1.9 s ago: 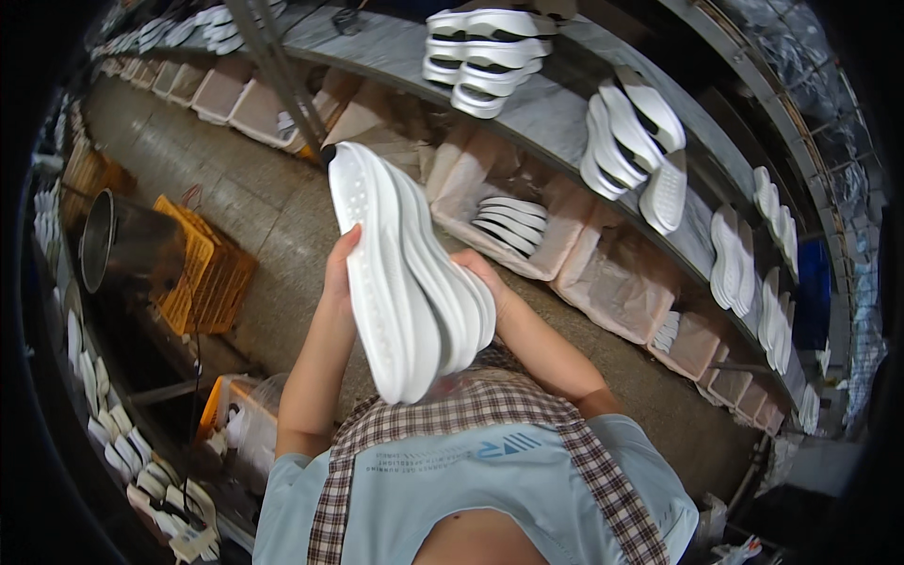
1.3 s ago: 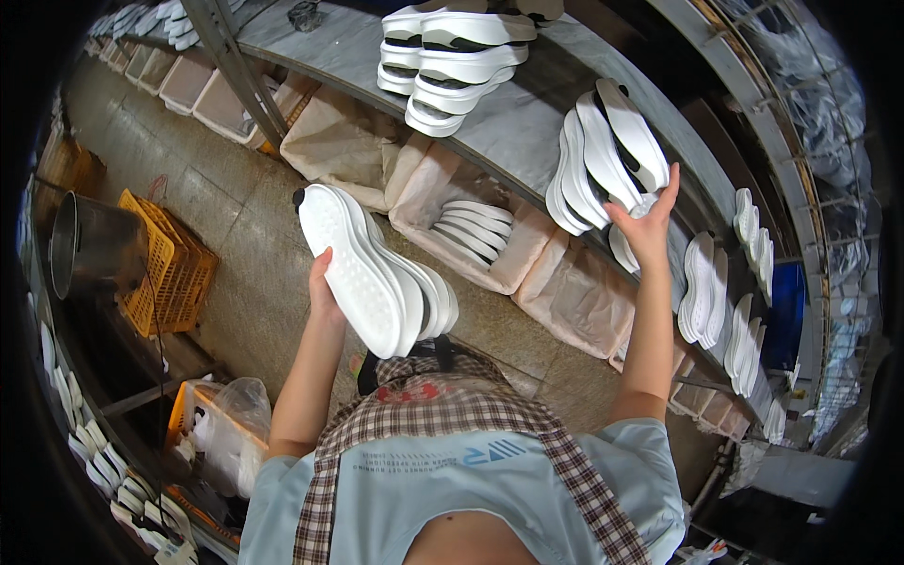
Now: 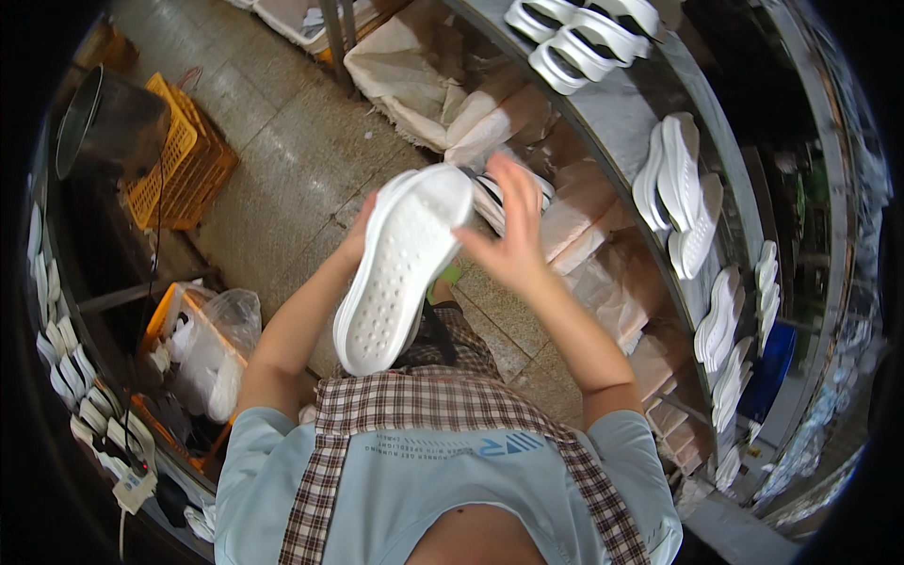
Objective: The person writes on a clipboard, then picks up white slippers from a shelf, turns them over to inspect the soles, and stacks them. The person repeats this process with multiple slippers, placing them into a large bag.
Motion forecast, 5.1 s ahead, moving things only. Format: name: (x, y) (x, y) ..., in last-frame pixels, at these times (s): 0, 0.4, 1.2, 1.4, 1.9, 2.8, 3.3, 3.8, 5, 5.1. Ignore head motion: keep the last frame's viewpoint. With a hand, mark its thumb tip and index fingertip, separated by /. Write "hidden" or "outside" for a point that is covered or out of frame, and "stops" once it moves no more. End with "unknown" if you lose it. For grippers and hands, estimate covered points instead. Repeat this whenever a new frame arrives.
stack of white shoe soles with black tread: (388, 198) (429, 249) (403, 254) (405, 265) (413, 267) (473, 234) (558, 128) (549, 139) (518, 140) (523, 146)
pair of nested white shoe soles: (401, 271) (420, 308) (549, 153) (536, 161) (519, 171) (505, 160) stops
left hand: (390, 195)/(416, 196) (431, 271)/(410, 234) (395, 264)/(360, 243) (400, 273)/(364, 262) (408, 277)/(374, 260) (475, 243)/(478, 217) (435, 282)/(421, 262) (452, 283)/(441, 269) (401, 292)/(392, 282) (392, 294)/(383, 283)
right hand: (456, 232)/(491, 167) (470, 268)/(453, 245) (561, 163)/(572, 147) (540, 170)/(552, 152) (506, 155)/(512, 145) (519, 247)/(536, 218) (556, 142)/(569, 120) (533, 144)/(549, 126) (500, 155)/(503, 144) (500, 157)/(505, 152)

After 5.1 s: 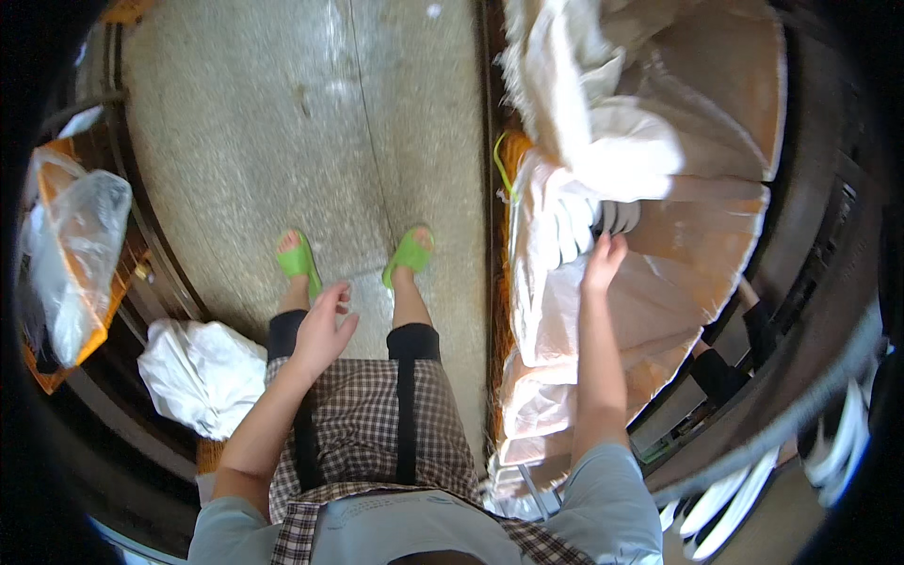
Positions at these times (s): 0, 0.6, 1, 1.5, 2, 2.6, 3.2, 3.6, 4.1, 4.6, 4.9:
stack of white shoe soles with black tread: hidden (847, 322) (847, 322) (820, 292) (848, 417) hidden hidden hidden hidden hidden hidden
left hand: (354, 320)/(347, 291) (228, 342)/(200, 273) (385, 317)/(404, 172) (515, 224)/(560, 94) (548, 93)/(629, 31) unknown
right hand: (600, 232)/(605, 227) (749, 480)/(757, 470) (796, 363)/(790, 347) (791, 305)/(782, 290) (810, 427)/(817, 406) unknown

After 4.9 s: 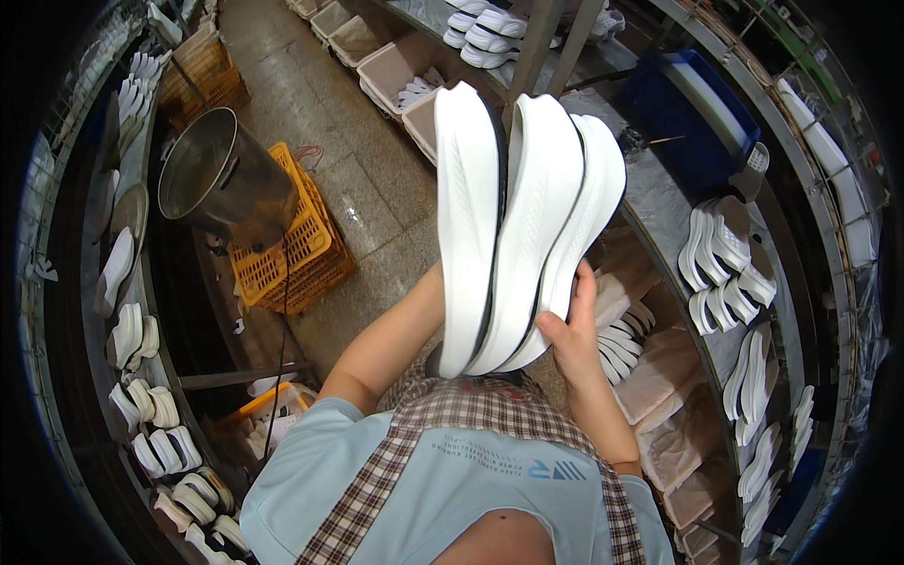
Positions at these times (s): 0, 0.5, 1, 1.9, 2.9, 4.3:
stack of white shoe soles with black tread: (523, 230) (538, 245) (534, 279) (533, 264) (459, 262) (433, 247)
single white shoe sole: (579, 233) (608, 225) (580, 267) (581, 259) (574, 252) (571, 264)
left hand: (516, 230)/(543, 213) (505, 256)/(516, 209) (511, 261)/(528, 232) (496, 245)/(496, 215) (462, 239)/(501, 224) (433, 227)/(502, 215)
right hand: (530, 314)/(570, 250) (538, 302)/(582, 243) (574, 271)/(602, 238) (601, 294)/(591, 254) (613, 306)/(579, 263) (605, 306)/(560, 268)

